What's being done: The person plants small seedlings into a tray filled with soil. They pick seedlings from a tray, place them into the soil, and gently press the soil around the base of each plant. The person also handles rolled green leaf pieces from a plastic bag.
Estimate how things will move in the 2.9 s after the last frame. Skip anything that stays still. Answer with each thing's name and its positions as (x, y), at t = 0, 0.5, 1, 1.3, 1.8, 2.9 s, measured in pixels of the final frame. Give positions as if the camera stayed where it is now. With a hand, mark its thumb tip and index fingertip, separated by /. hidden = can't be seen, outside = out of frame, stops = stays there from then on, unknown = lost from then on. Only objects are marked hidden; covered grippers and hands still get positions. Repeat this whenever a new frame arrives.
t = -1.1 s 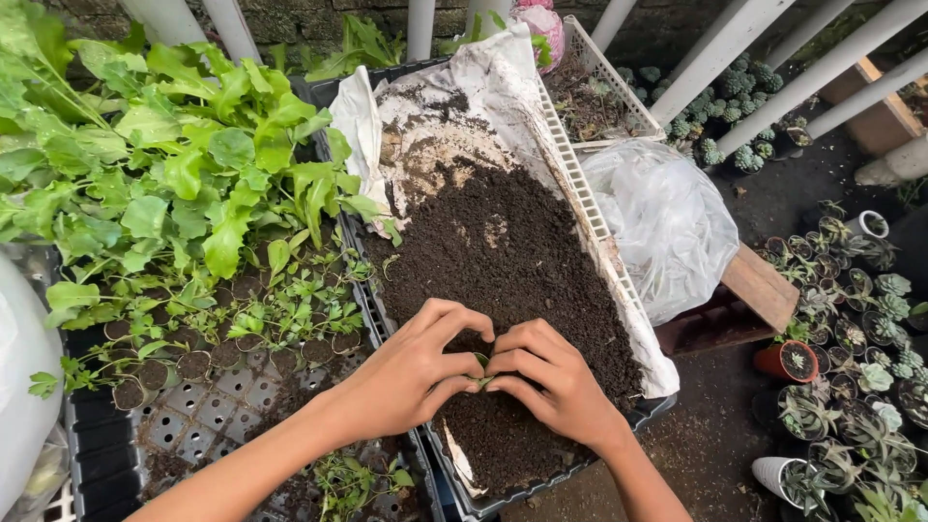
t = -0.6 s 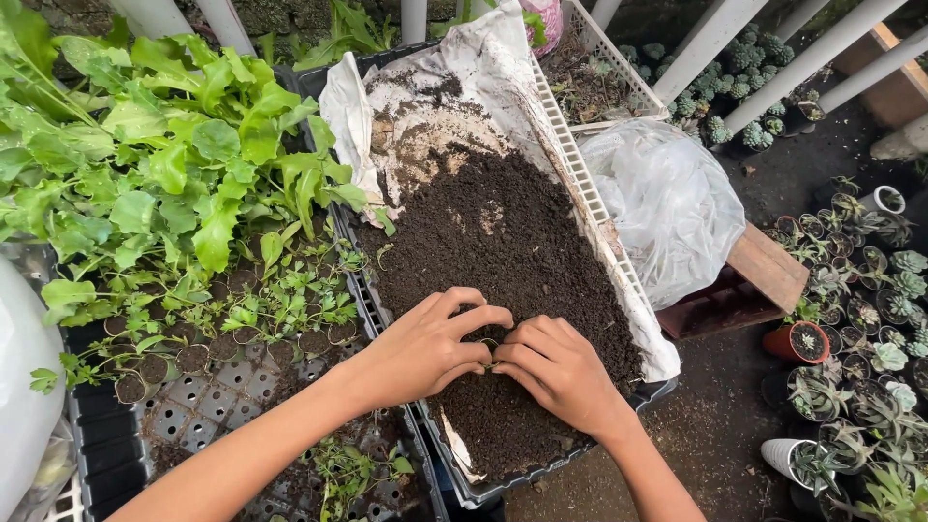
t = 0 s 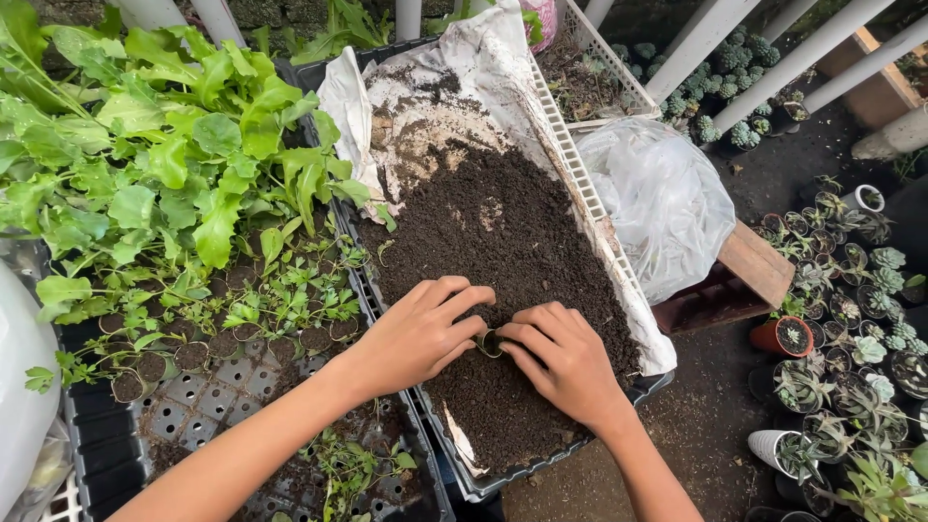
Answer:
rolled green leaf ring: (490, 342) (478, 326) (473, 318) stops
left hand: (469, 344)/(475, 330) (454, 334)/(458, 328) (441, 332)/(455, 329) (441, 330)/(453, 327) (370, 367)/(382, 364) (263, 458)/(259, 457)
right hand: (501, 346)/(502, 332) (486, 316)/(489, 316) (477, 312)/(481, 313) (479, 309)/(479, 305) (398, 378)/(391, 378) (299, 452)/(297, 432)

